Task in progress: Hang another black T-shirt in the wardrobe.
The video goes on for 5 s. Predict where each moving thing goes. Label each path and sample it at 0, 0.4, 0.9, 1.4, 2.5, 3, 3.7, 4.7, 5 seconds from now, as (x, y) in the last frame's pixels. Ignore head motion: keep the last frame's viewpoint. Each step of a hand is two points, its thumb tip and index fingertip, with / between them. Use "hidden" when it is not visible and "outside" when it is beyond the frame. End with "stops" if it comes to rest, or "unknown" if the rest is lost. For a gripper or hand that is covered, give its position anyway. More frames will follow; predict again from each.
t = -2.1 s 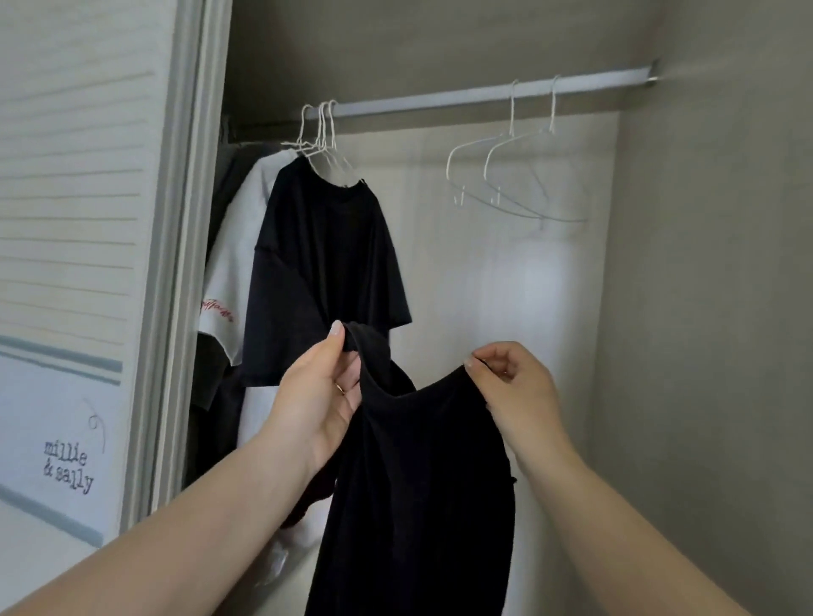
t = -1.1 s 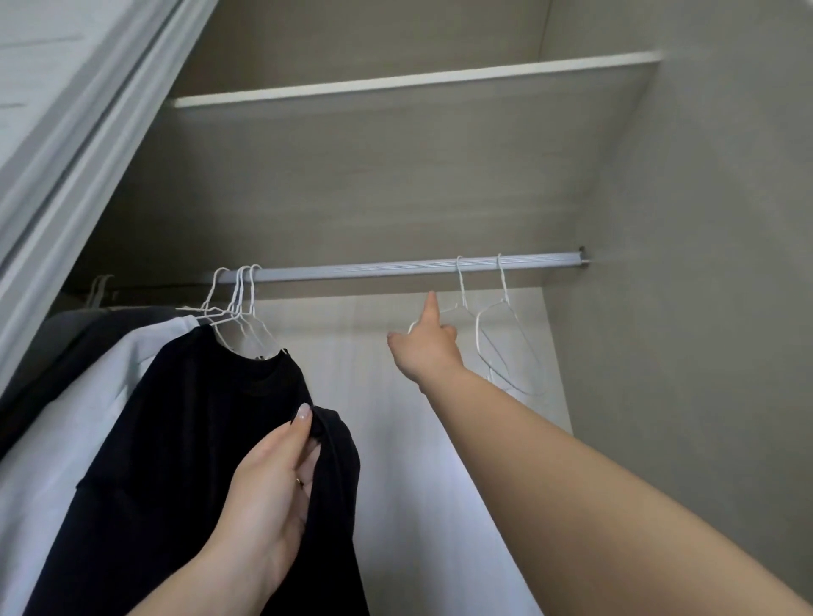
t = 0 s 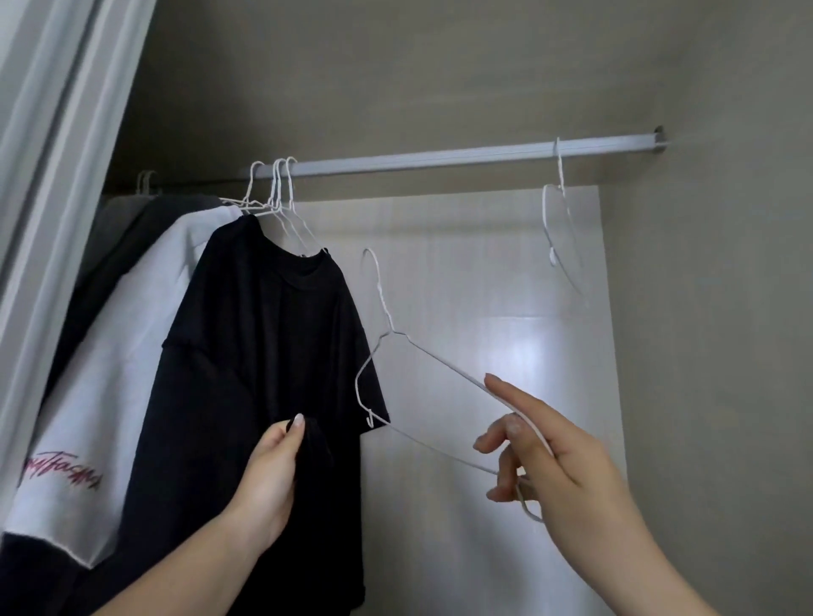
plain black T-shirt: (305, 540) outside outside outside outside outside outside outside outside
white wire hanger: (426, 394) (433, 462) (435, 495) (432, 549) (301, 571) outside outside (407, 568) (421, 521)
left hand: (304, 414)/(323, 425) (271, 460)/(283, 476) (287, 463)/(277, 494) (336, 442)/(319, 476) (261, 503)/(268, 521) (258, 582)/(261, 582) outside (305, 554)/(270, 568) (356, 502)/(326, 514)
right hand: (502, 417)/(478, 380) (626, 491)/(568, 442) (659, 511)/(596, 471) (616, 550)/(561, 511) outside outside outside outside outside

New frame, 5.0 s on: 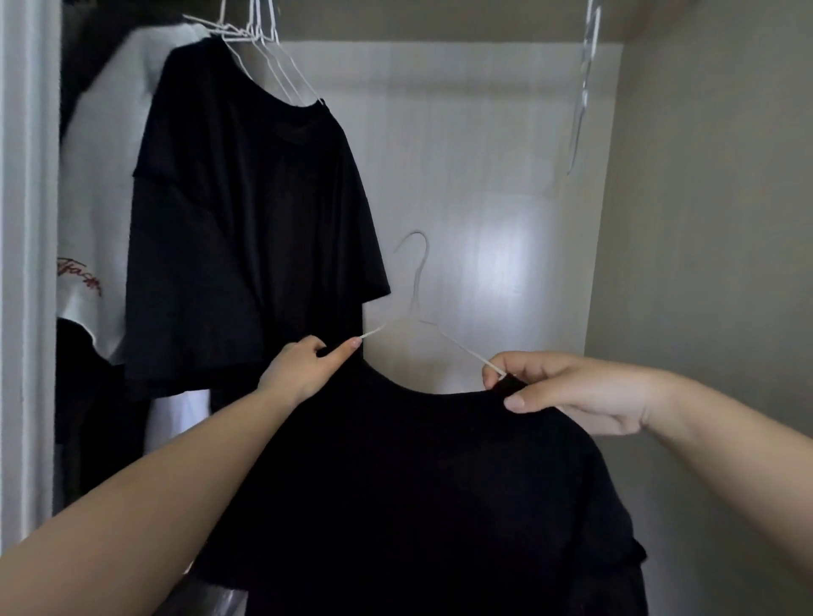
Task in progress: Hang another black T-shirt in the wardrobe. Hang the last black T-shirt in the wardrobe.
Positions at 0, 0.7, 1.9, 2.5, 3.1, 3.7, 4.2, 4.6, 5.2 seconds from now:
plain black T-shirt: (426, 508) (418, 379) (294, 242) (278, 328) stops
white wire hanger: (417, 340) (412, 183) (265, 39) (269, 50) hidden hidden hidden hidden hidden
left hand: (358, 335)/(328, 350) (371, 182)/(384, 192) (232, 103)/(235, 69) (255, 175)/(237, 108) unknown
right hand: (506, 407)/(491, 393) (376, 204)/(372, 214) (226, 44)/(239, 84) (247, 157)/(241, 125) unknown

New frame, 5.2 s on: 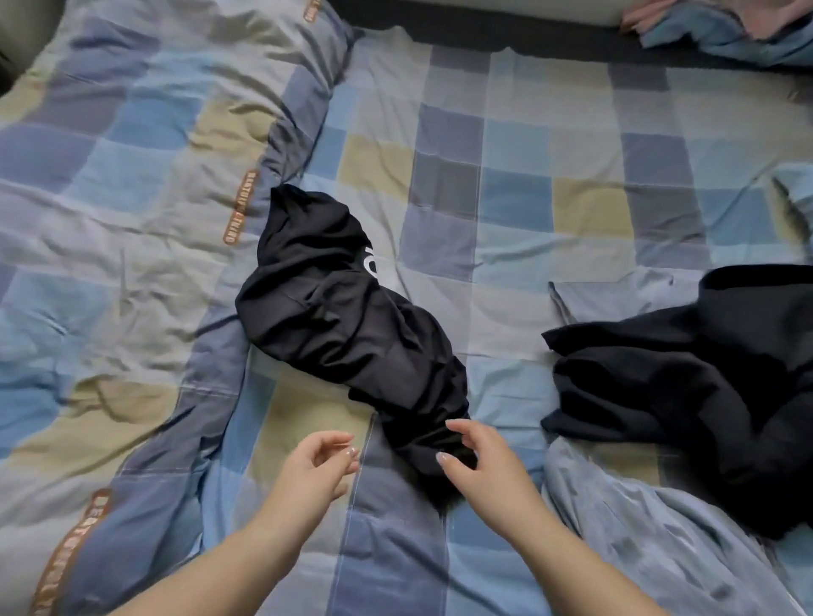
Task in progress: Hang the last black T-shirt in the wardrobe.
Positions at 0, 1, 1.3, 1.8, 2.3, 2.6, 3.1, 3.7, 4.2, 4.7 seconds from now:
black T-shirt with white print: (356, 330) (337, 331) (328, 340) hidden hidden hidden hidden hidden hidden hidden
left hand: (351, 452)/(354, 438) (335, 339)/(346, 316) (384, 470)/(409, 423) unknown
right hand: (437, 452)/(442, 418) (348, 322)/(360, 309) (358, 349)/(338, 340) unknown

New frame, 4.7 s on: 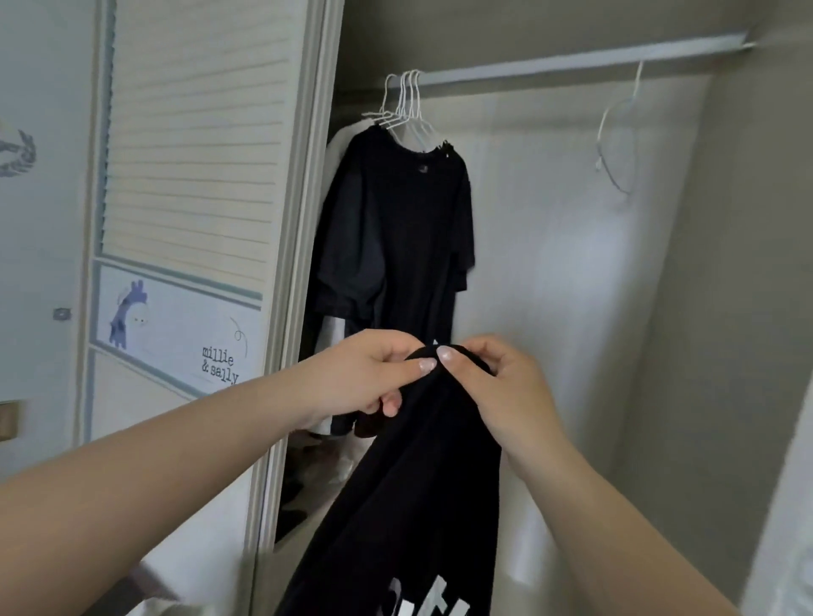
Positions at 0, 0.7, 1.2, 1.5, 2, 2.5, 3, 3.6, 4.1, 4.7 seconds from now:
black T-shirt with white print: (413, 508) (515, 331) (530, 264) (524, 245) (507, 244) (418, 274) (405, 290) (423, 284) (425, 297) (418, 313)
white wire hanger: (619, 142) (619, 142) (617, 143) (614, 141) (605, 87) (503, 157) (492, 171) (479, 219) (497, 239) (486, 237)
left hand: (437, 361)/(426, 381) (513, 206)/(507, 230) (534, 145)/(525, 167) (531, 142)/(523, 164) (509, 145)/(510, 163) (434, 200)/(435, 222) (395, 223)/(397, 240) (439, 196)/(439, 220) (469, 198)/(474, 216) (464, 190)/(462, 208)
right hand: (436, 348)/(439, 354) (586, 135)/(615, 107) (590, 124)/(639, 83) (582, 134)/(607, 100) (617, 89)/(602, 67) (604, 102)/(597, 105) (613, 128)/(603, 126) (577, 181)/(568, 182) (490, 276)/(477, 261) (431, 310)/(438, 314)

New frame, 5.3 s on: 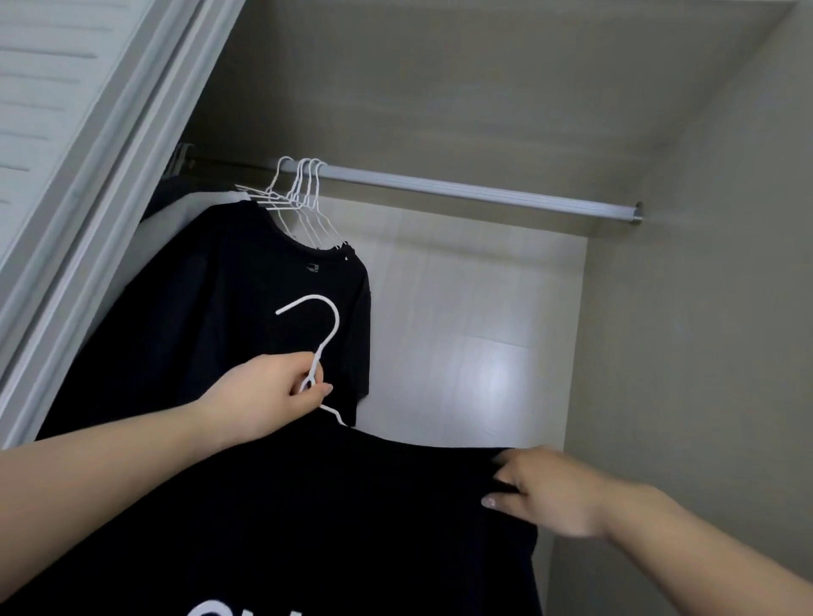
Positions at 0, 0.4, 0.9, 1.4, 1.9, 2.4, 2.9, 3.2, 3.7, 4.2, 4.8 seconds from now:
black T-shirt with white print: (343, 527) (337, 528) (362, 513) (370, 508) (377, 495) (389, 483) (390, 429) (399, 376) (365, 366) (313, 374) (302, 422)
white wire hanger: (324, 413) (357, 426) (393, 390) (414, 384) (368, 361) (350, 349) (376, 261) (377, 215) (335, 219) (312, 219) (327, 214)
left hand: (330, 384)/(307, 397) (373, 393)/(352, 400) (344, 387)/(307, 407) (328, 385)/(283, 397) (314, 363)/(279, 395) (346, 358)/(356, 373) (381, 276)/(402, 285) (377, 235)/(394, 232) (337, 235)/(348, 226) (306, 246)/(321, 236) (230, 342)/(244, 320)
right hand: (476, 492)/(503, 496) (476, 482)/(470, 481) (497, 458)/(507, 456) (494, 451)/(504, 461) (494, 448)/(444, 428) (388, 380)/(351, 381) (377, 273)/(369, 282) (381, 227)/(379, 231) (338, 232)/(338, 237) (315, 217)/(315, 231) (342, 332)/(353, 315)

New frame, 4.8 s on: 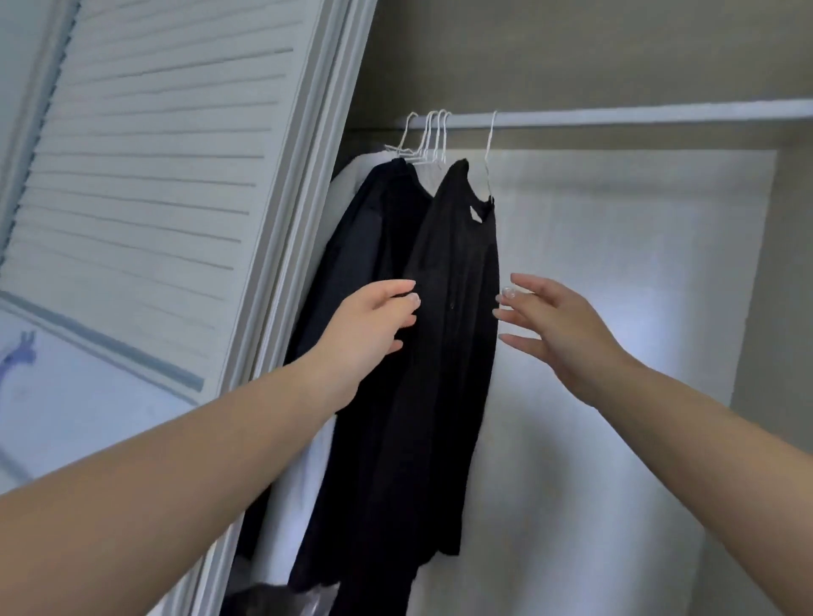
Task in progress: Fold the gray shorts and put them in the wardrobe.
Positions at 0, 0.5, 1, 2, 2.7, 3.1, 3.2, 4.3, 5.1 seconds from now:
left hand: (411, 304)/(416, 285) outside unknown
right hand: (504, 293)/(508, 277) outside unknown

